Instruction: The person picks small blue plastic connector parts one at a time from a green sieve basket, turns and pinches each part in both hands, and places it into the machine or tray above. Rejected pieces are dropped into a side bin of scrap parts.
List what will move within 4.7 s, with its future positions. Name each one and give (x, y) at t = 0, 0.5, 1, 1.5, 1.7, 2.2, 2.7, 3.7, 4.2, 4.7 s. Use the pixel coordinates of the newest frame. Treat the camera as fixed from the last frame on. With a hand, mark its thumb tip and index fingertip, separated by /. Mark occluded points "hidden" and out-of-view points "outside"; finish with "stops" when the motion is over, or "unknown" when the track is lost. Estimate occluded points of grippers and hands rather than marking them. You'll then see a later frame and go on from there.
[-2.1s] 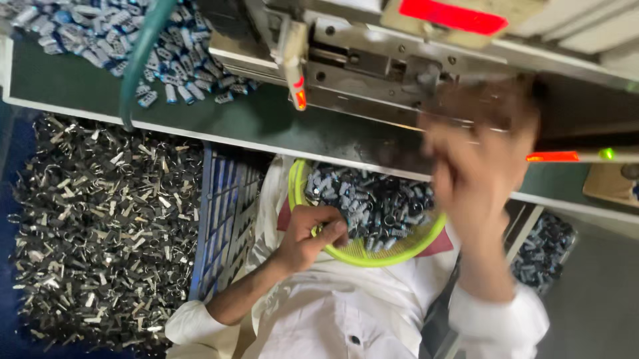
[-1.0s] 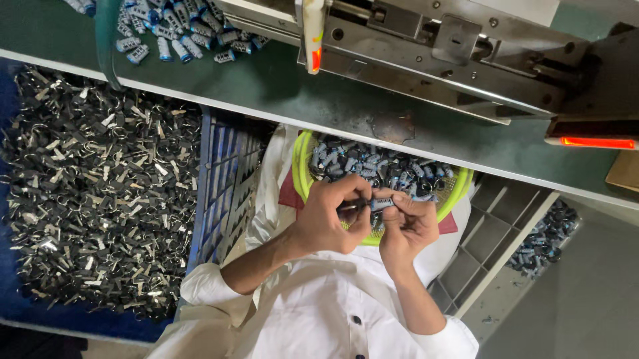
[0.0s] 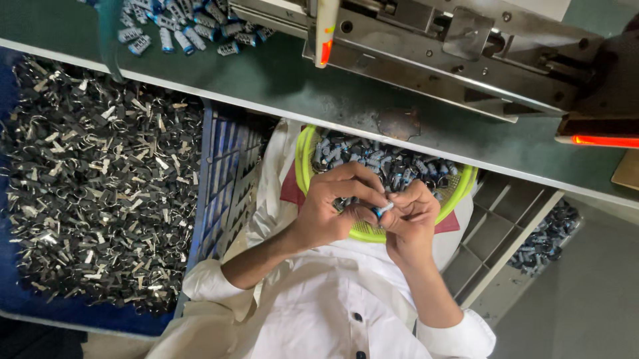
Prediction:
blue plastic connector: (383, 207) (384, 211) (483, 180) (477, 83) (473, 34) (475, 37) (477, 40) hidden hidden hidden
blue plastic connector: hidden hidden hidden hidden hidden (387, 205) (401, 204) (487, 30) (472, 38) hidden
blue plastic connector: hidden hidden hidden hidden hidden hidden hidden hidden (376, 198) (409, 195)
left hand: (375, 216)/(381, 203) (370, 209)/(370, 201) (363, 209)/(352, 193) (367, 200)/(364, 178) (374, 193)/(367, 183) (384, 207)/(385, 196) (377, 208)/(387, 202) (357, 200)/(360, 195) (359, 199)/(360, 189) (250, 191)/(265, 180)
right hand: (383, 215)/(398, 203) (381, 208)/(396, 210) (478, 171)/(506, 180) (494, 51)/(484, 42) (509, 51)/(493, 45) (392, 202)/(399, 196) (396, 211)/(416, 204) (512, 46)/(506, 38) (377, 202)/(387, 192) (395, 201)/(411, 186)

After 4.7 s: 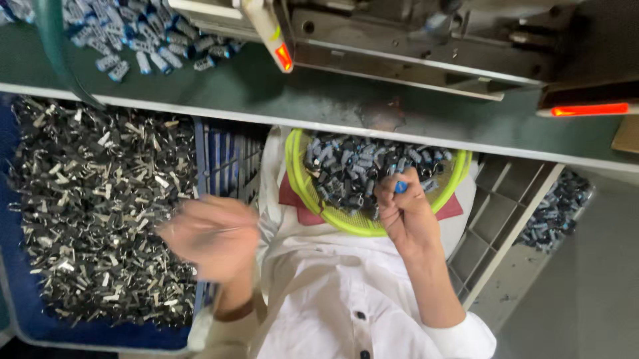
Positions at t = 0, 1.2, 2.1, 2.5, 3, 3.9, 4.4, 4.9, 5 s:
blue plastic connector: hidden hidden (391, 202) (433, 145) (440, 10) (436, 21) hidden hidden hidden
blue plastic connector: hidden hidden hidden hidden (329, 181) (368, 188) (454, 79) (434, 24) (431, 21)
left hand: (242, 201)/(255, 189) (369, 207)/(370, 197) (381, 208)/(376, 195) (344, 202)/(355, 190) (332, 186)/(327, 173) (352, 197)/(355, 198) (294, 209)/(313, 204) (389, 202)/(376, 198) (384, 202)/(374, 200)
right hand: (387, 194)/(402, 177) (399, 192)/(400, 184) (399, 201)/(415, 203) (432, 136)/(458, 139) (479, 32)/(462, 29) (370, 190)/(388, 184) (458, 85)/(469, 76) (463, 61)/(462, 54) (449, 115)/(446, 107)

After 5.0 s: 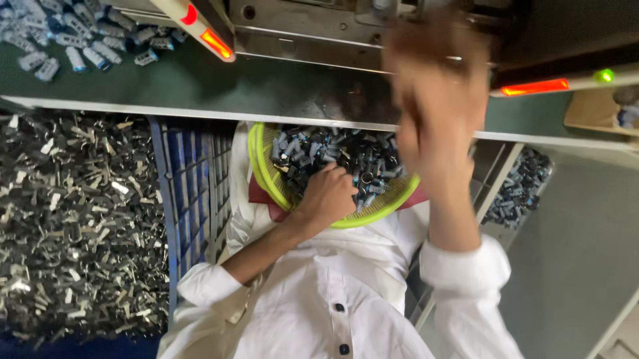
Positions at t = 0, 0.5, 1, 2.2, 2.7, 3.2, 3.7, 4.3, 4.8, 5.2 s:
blue plastic connector: hidden hidden (381, 200) (390, 164) outside (393, 1) (393, 1) hidden hidden hidden
blue plastic connector: hidden hidden hidden hidden hidden (323, 175) (351, 175) outside (392, 2) (392, 2)
bunch of black metal clips: hidden hidden hidden (312, 202) (286, 197) (296, 176) (298, 191) (285, 197) (287, 209) (290, 186)
left hand: (357, 193)/(347, 193) (335, 194)/(335, 186) (343, 203)/(343, 188) (307, 199)/(313, 201) (300, 195)/(296, 185) (311, 189)/(297, 163) (318, 192)/(313, 189) (310, 210)/(300, 198) (326, 221)/(296, 212) (311, 191)/(301, 174)
right hand: (407, 102)/(403, 93) (354, 196)/(351, 170) (373, 191)/(374, 188) (390, 161)/(406, 153) (408, 3)/outside (331, 180)/(329, 173) (357, 171)/(375, 167) outside (351, 138)/(352, 121) (333, 186)/(331, 178)

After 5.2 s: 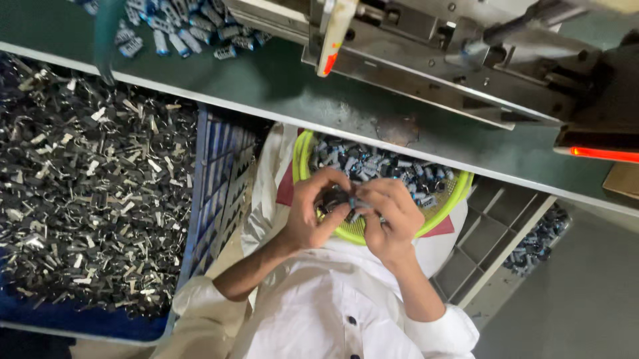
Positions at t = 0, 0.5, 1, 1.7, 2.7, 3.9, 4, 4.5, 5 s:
blue plastic connector: (356, 202) (398, 186) (488, 39) (474, 51) hidden hidden hidden hidden hidden
blue plastic connector: hidden hidden hidden (357, 196) (487, 36) (474, 49) hidden hidden hidden
blue plastic connector: hidden hidden hidden hidden hidden (369, 199) (387, 186) (476, 45) (458, 40)
bunch of black metal clips: (332, 199) (331, 212) (318, 192) (334, 196) (306, 206) (331, 202) (324, 217) (317, 196) (311, 189)
left hand: (351, 208)/(345, 190) (352, 211)/(348, 202) (341, 198)/(326, 192) (351, 203)/(346, 185) (328, 209)/(311, 222) (351, 207)/(348, 203) (346, 216)/(342, 209) (344, 203)/(325, 201) (339, 190)/(324, 185)
right hand: (367, 206)/(368, 197) (389, 192)/(407, 181) (500, 39)/(505, 33) (374, 198)/(371, 194) (497, 44)/(515, 43) (367, 197)/(387, 195) (382, 189)/(396, 187) (489, 67)/(499, 62) (393, 174)/(393, 150)

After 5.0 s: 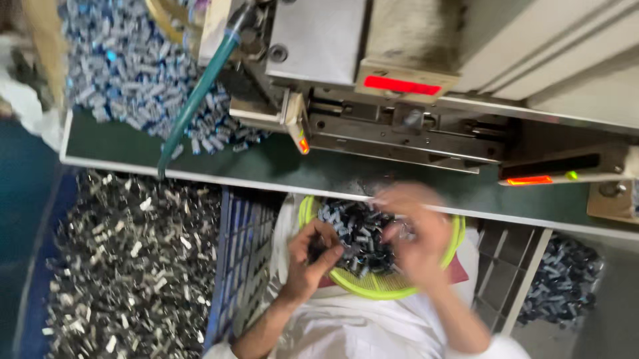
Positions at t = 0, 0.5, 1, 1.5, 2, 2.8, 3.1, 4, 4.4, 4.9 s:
blue plastic connector: hidden (370, 247) (423, 223) (418, 114) (402, 123) (402, 123) (402, 123) hidden hidden hidden
blue plastic connector: hidden hidden hidden hidden hidden hidden (379, 254) (426, 202) (404, 113) (404, 119)
bunch of black metal clips: (316, 249) (344, 255) (210, 248) hidden hidden hidden hidden hidden hidden hidden
left hand: (341, 247)/(328, 245) (361, 254)/(352, 243) (222, 251)/(213, 236) (334, 245)/(336, 239) (380, 222)/(379, 219) (365, 241)/(354, 237) (367, 247)/(357, 236) (338, 242)/(344, 240) (386, 221)/(386, 223) (375, 245)/(376, 230)
right hand: (385, 227)/(379, 206) (374, 254)/(376, 242) (416, 227)/(437, 212) (428, 125)/(425, 113) (420, 190)/(413, 161) (378, 249)/(379, 227) (387, 258)/(387, 248) (420, 202)/(449, 201) (422, 122)/(417, 116) (405, 240)/(398, 227)

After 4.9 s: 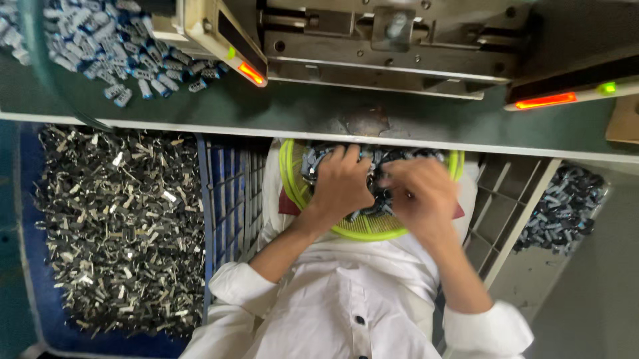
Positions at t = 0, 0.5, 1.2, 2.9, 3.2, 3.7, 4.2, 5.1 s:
blue plastic connector: hidden (375, 190) (429, 80) hidden hidden hidden hidden hidden
blue plastic connector: hidden hidden hidden (394, 182) (429, 28) (418, 22) (414, 26) hidden
left hand: (367, 184)/(367, 168) (352, 198)/(360, 189) (341, 210)/(345, 204) (156, 224)/(163, 222) (327, 186)/(318, 175) (350, 148)/(351, 149) (350, 152)/(354, 145) (346, 224)/(347, 218)
right hand: (396, 178)/(388, 163) (380, 193)/(392, 188) (426, 82)/(449, 81) (381, 170)/(401, 167) (441, 37)/(460, 34) (438, 63)/(415, 40) (377, 178)/(380, 161) (363, 205)/(374, 198)

